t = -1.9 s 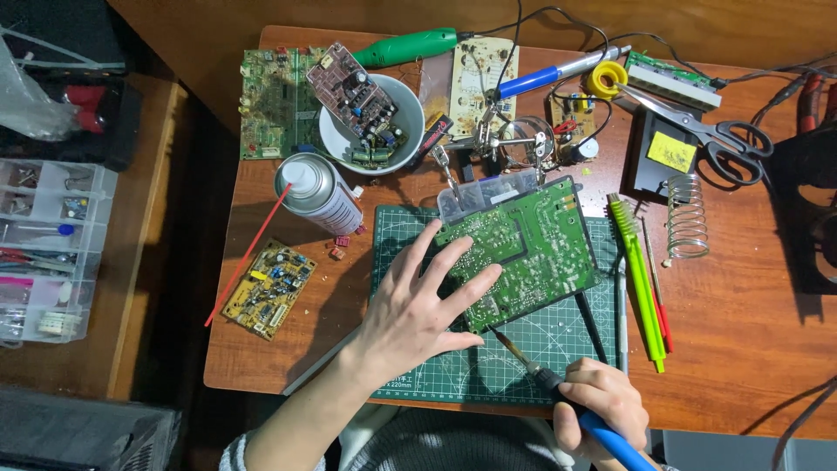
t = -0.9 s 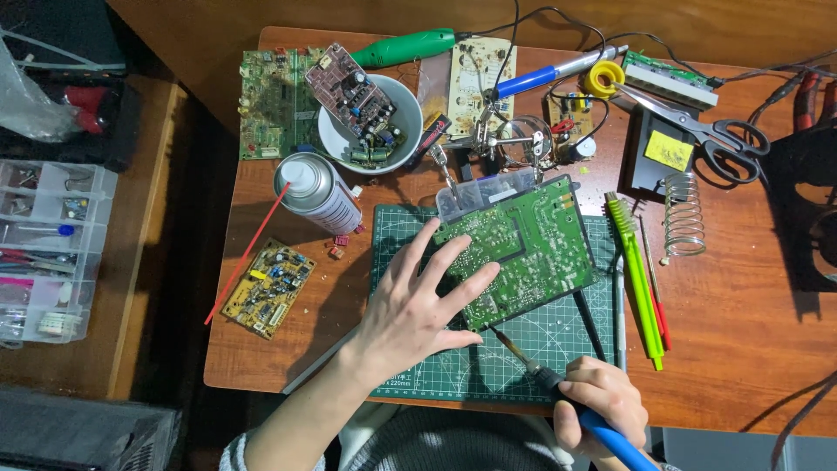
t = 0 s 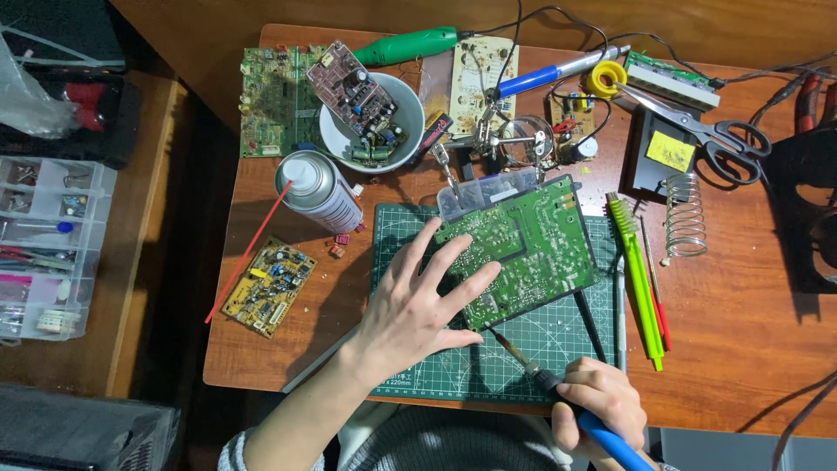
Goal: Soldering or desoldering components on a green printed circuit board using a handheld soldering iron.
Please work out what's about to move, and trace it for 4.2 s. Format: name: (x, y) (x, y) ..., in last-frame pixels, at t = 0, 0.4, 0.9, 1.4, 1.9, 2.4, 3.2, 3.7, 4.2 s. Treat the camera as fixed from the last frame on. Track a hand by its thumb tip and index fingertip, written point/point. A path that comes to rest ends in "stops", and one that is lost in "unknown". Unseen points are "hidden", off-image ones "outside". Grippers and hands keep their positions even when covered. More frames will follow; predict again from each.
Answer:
blue soldering iron with black collar: (552, 385) (555, 390) (556, 389) (552, 385) (552, 385) (556, 387) (560, 393) (565, 385) (566, 375)
right hand: (558, 398)/(560, 390) (564, 402)/(565, 393) (564, 403)/(566, 393) (561, 398)/(562, 390) (559, 399)/(560, 390) (566, 401)/(567, 391) (568, 411)/(570, 398) (578, 405)/(577, 389) (572, 400)/(584, 381)

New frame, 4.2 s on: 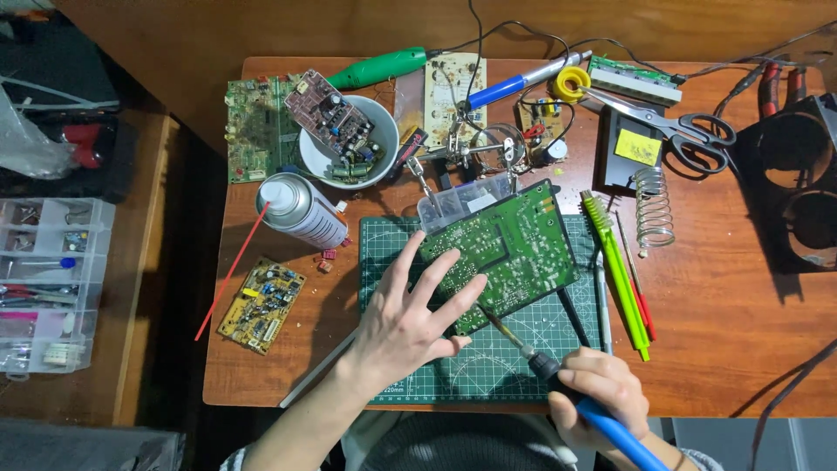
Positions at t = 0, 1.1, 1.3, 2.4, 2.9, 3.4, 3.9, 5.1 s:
right hand: (556, 394)/(567, 375) (553, 386)/(555, 370) (556, 384)/(552, 371) (556, 388)/(549, 374) (553, 388)/(548, 373) (552, 386)/(548, 371) (552, 385)/(546, 373) (557, 384)/(553, 371)

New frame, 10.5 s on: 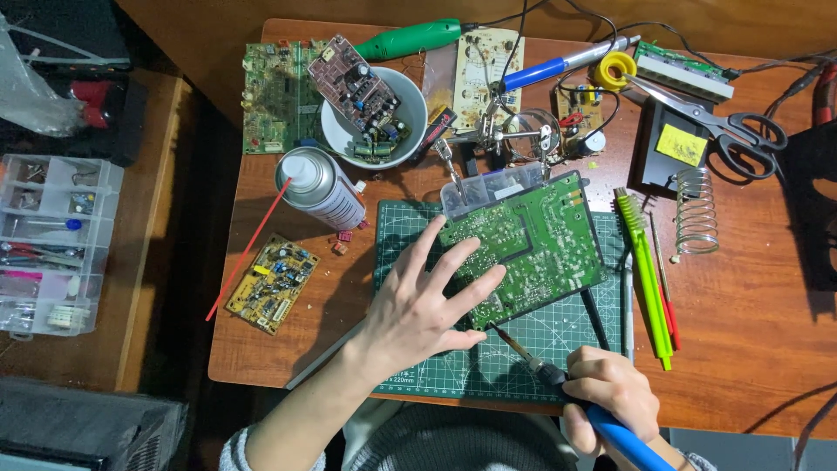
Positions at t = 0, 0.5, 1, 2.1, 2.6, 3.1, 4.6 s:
right hand: (570, 400)/(566, 388) (570, 405)/(564, 387) (567, 402)/(561, 389) (581, 401)/(576, 387) (576, 398)/(571, 386) (575, 396)/(571, 381) (586, 396)/(582, 382)

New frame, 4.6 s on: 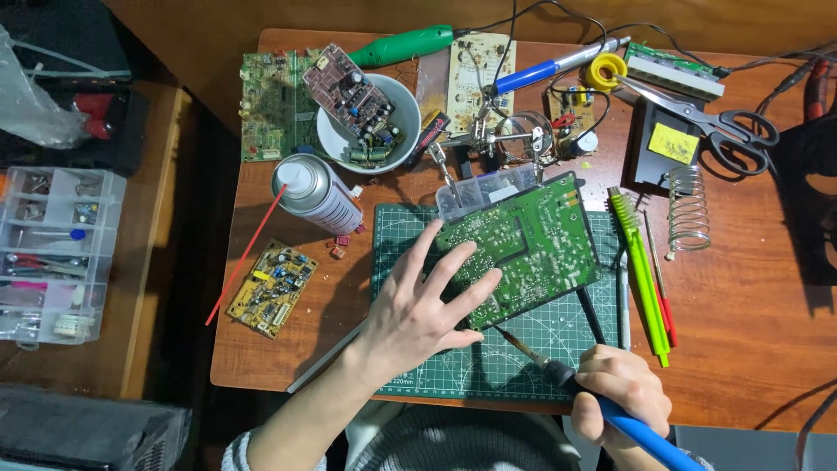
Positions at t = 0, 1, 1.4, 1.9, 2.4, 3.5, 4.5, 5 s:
blue soldering iron with black collar: (565, 378) (562, 372) (564, 375) (570, 381) (564, 374) (564, 372) (569, 381) (555, 392)
right hand: (581, 393)/(578, 379) (573, 382)/(574, 376) (576, 387)/(574, 378) (589, 400)/(587, 382) (579, 382)/(579, 379) (579, 380)/(580, 377) (587, 398)/(589, 390) (566, 421)/(561, 403)

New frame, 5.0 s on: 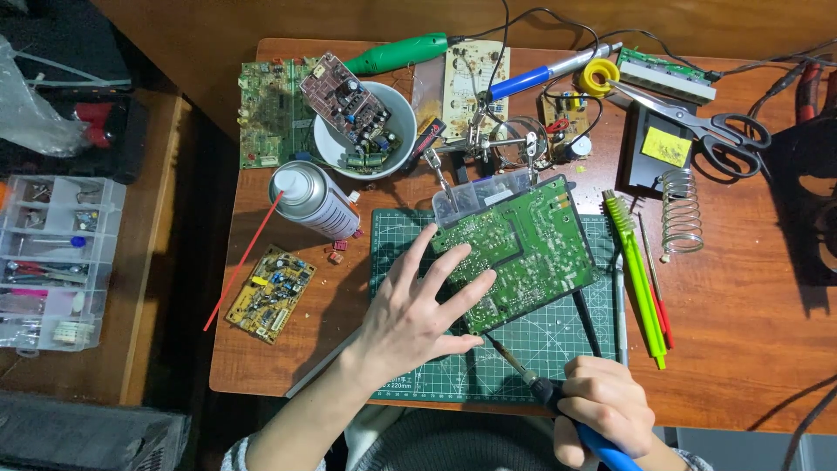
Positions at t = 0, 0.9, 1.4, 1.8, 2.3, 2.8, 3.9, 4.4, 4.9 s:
blue soldering iron with black collar: (551, 395) (549, 390) (554, 389) (550, 387) (563, 384) stops
right hand: (562, 423)/(557, 406) (560, 421)/(557, 403) (570, 412)/(563, 401) (564, 415)/(557, 400) (579, 398)/(576, 394) (581, 397)/(578, 387) stops

